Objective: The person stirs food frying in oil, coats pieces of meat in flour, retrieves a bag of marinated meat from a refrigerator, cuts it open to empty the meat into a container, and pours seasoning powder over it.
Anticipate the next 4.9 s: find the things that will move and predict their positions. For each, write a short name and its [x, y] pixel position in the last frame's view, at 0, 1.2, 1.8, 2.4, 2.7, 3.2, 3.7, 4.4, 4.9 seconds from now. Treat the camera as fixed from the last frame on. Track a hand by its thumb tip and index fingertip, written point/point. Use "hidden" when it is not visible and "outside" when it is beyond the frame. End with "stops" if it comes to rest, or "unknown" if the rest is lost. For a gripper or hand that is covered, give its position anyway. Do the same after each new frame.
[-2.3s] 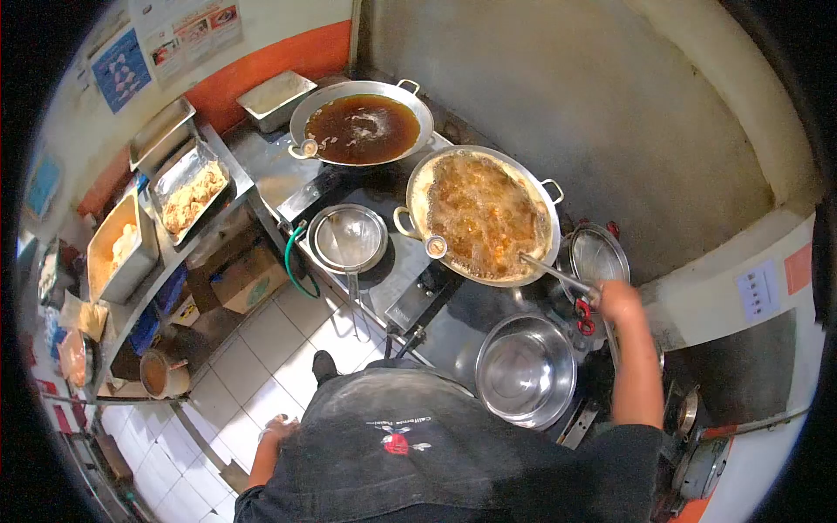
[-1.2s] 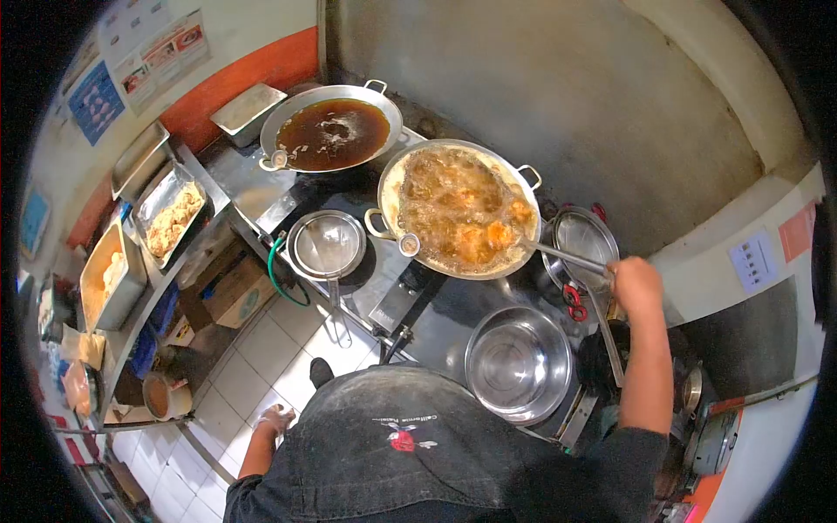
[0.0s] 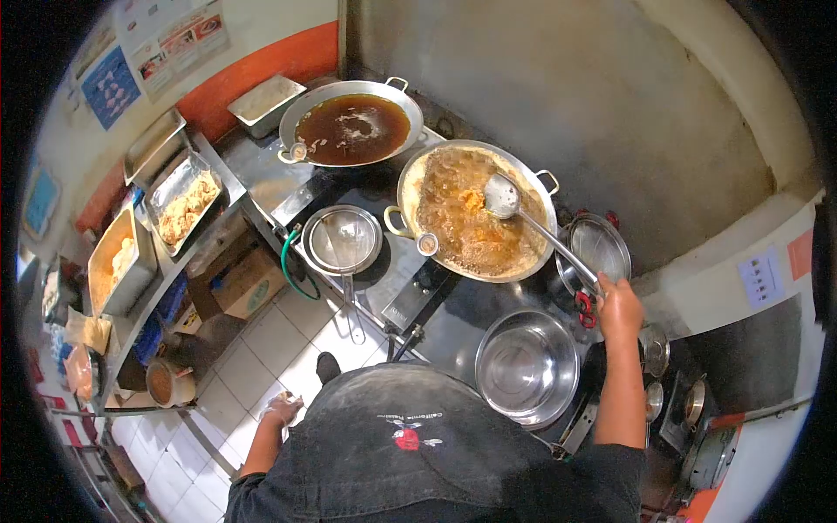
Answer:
long-handled metal spatula: [544, 235] [562, 254] [520, 276] [533, 285] [543, 279] [559, 260] [586, 251] [594, 344] [513, 420]
left hand: [301, 402]/[288, 398] [308, 407]/[294, 404] [301, 404]/[285, 400] [301, 407]/[287, 402] [304, 403]/[291, 399] [305, 407]/[292, 404] [306, 413]/[291, 409] [281, 411]/[269, 401] [243, 433]/[234, 418]
right hand: [602, 299]/[602, 276] [633, 237]/[629, 228] [543, 304]/[549, 305] [566, 320]/[571, 316] [585, 315]/[592, 314] [610, 275]/[614, 279] [655, 244]/[658, 243] [602, 427]/[610, 426] [499, 452]/[504, 448]

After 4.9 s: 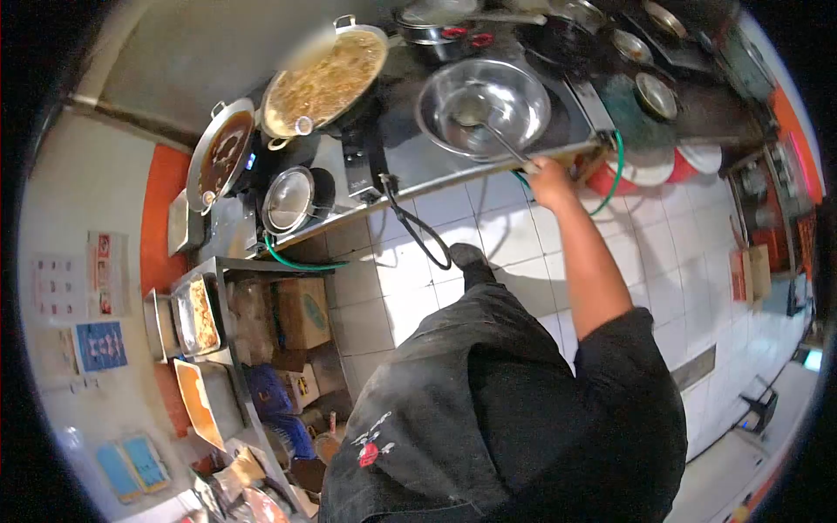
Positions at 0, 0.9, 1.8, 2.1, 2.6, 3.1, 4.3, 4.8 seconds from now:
long-handled metal spatula: [497, 135] [467, 146] hidden hidden hidden hidden hidden hidden
left hand: [368, 395]/[358, 393] [381, 446]/[382, 449] [207, 447]/[203, 447] [198, 439]/[192, 433] [191, 435]/[187, 428] [183, 436]/[185, 436] [187, 421]/[185, 416] [197, 414]/[193, 407]
right hand: [525, 169]/[530, 166] [439, 303]/[436, 285] [184, 383]/[183, 389] [196, 392]/[199, 394] [178, 405]/[179, 401] [177, 420]/[179, 416] [169, 410]/[172, 405] [178, 408]/[180, 406]

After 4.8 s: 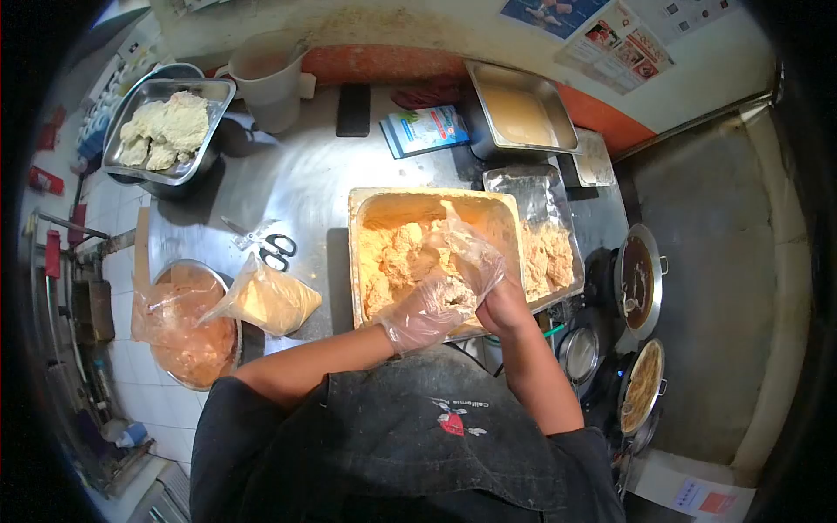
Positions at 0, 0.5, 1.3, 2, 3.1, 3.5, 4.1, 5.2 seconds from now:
flour-coated meat pieces: [412, 246] [412, 246] [412, 246] [431, 247] [426, 261] [423, 253] [442, 254] [572, 232]
left hand: [464, 318]/[474, 302] [468, 331]/[468, 319] [472, 326]/[460, 311] [433, 258]/[397, 235] [433, 288]/[412, 252] [410, 304]/[399, 272] [429, 289]/[435, 253] [472, 232]/[454, 207]
right hand: [477, 253]/[468, 237] [453, 263]/[450, 230] [573, 210]/[501, 178] [452, 241]/[462, 231] [456, 301]/[460, 251] [465, 279]/[457, 273] [461, 291]/[466, 284] [584, 242]/[581, 230]

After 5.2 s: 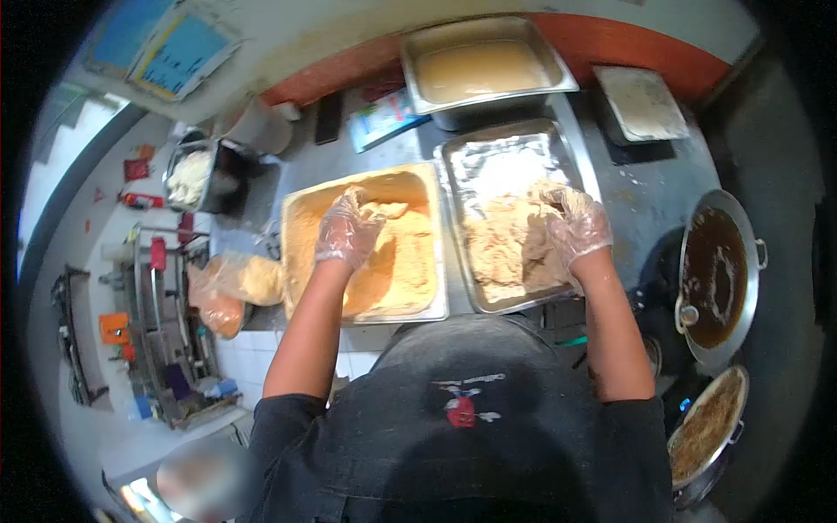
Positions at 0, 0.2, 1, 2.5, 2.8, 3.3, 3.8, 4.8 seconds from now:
flour-coated meat pieces: [539, 201] [382, 224] [327, 239] [368, 249] [374, 247] [354, 231] [343, 226] [530, 226]
left hand: [378, 217]/[362, 195] [357, 239]/[342, 218] [292, 262]/[287, 241] [345, 272]/[339, 238] [330, 268]/[340, 242] [323, 239]/[324, 217] [338, 250]/[337, 220] [500, 248]/[512, 220]
right hand: [545, 215]/[548, 198] [425, 239]/[423, 229] [376, 228]/[374, 217] [385, 236]/[384, 235] [408, 224]/[410, 216] [383, 223]/[384, 218] [366, 231]/[372, 231] [557, 248]/[558, 231]

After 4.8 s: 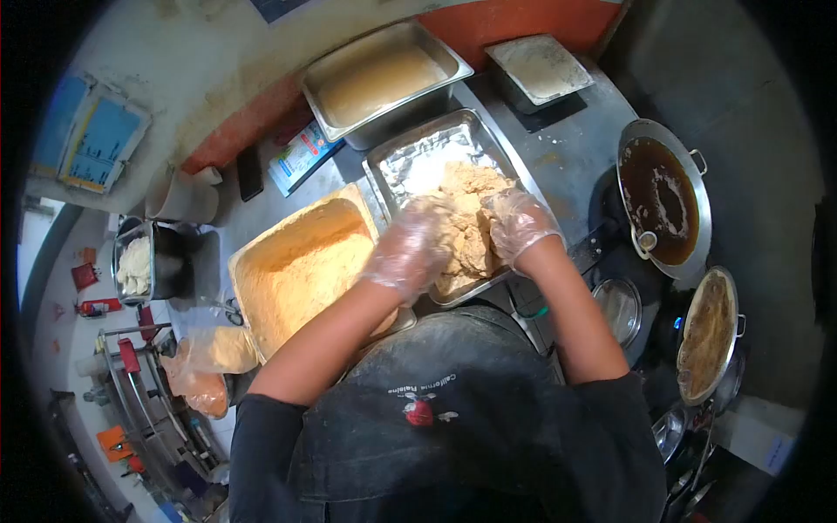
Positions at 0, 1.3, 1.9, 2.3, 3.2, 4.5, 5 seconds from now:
left hand: [444, 240]/[446, 211] [284, 314]/[281, 303] [306, 290]/[303, 280] [375, 242]/[373, 218] [345, 323]/[344, 291] [310, 313]/[294, 287] [256, 409]/[235, 396]
right hand: [498, 223]/[494, 207] [345, 273]/[347, 268] [322, 275]/[318, 266] [479, 206]/[474, 192] [359, 291]/[355, 280] [473, 220]/[479, 195] [294, 354]/[289, 330]

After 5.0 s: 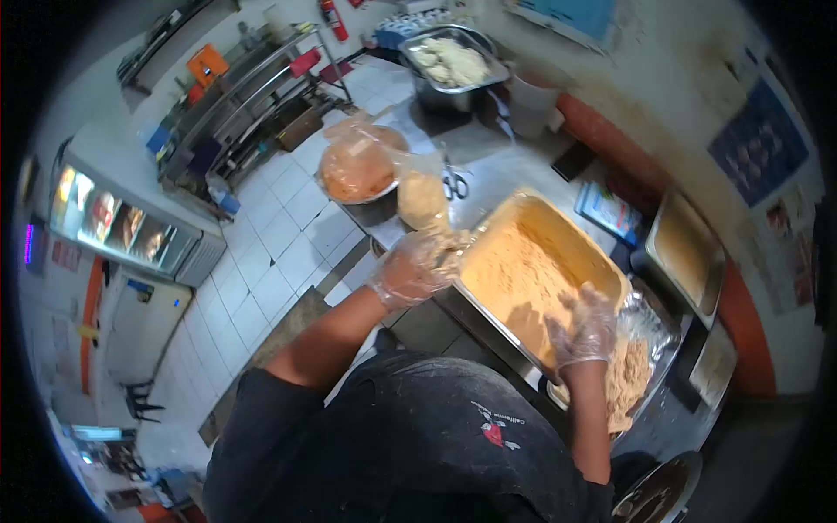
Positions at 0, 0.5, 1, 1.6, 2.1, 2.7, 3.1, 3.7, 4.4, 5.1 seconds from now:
round steel mixing bowl: [364, 170] [374, 166] [302, 167] [271, 140] [290, 122] [329, 106] [336, 91] [355, 53] [442, 30] [521, 15]
orange-stained clear plastic bag: [360, 157] [360, 157] [284, 156] [250, 127] [288, 105] [369, 128] [382, 159] [382, 159] hidden hidden
left hand: [456, 273]/[461, 245] [238, 324]/[234, 314] [232, 208]/[241, 194] [234, 142]/[241, 138] [254, 113]/[263, 113] [306, 79]/[311, 83] [316, 63]/[317, 68] [336, 31]/[337, 35] [421, 8]/[420, 11] outside
right hand: [557, 314]/[570, 301] [344, 186]/[349, 207] [281, 174]/[286, 174] [235, 132]/[248, 106] [265, 93]/[269, 94] [356, 94]/[356, 93] [368, 141]/[378, 147] [364, 115]/[368, 123] [395, 82]/[396, 92] [520, 38]/[523, 46]

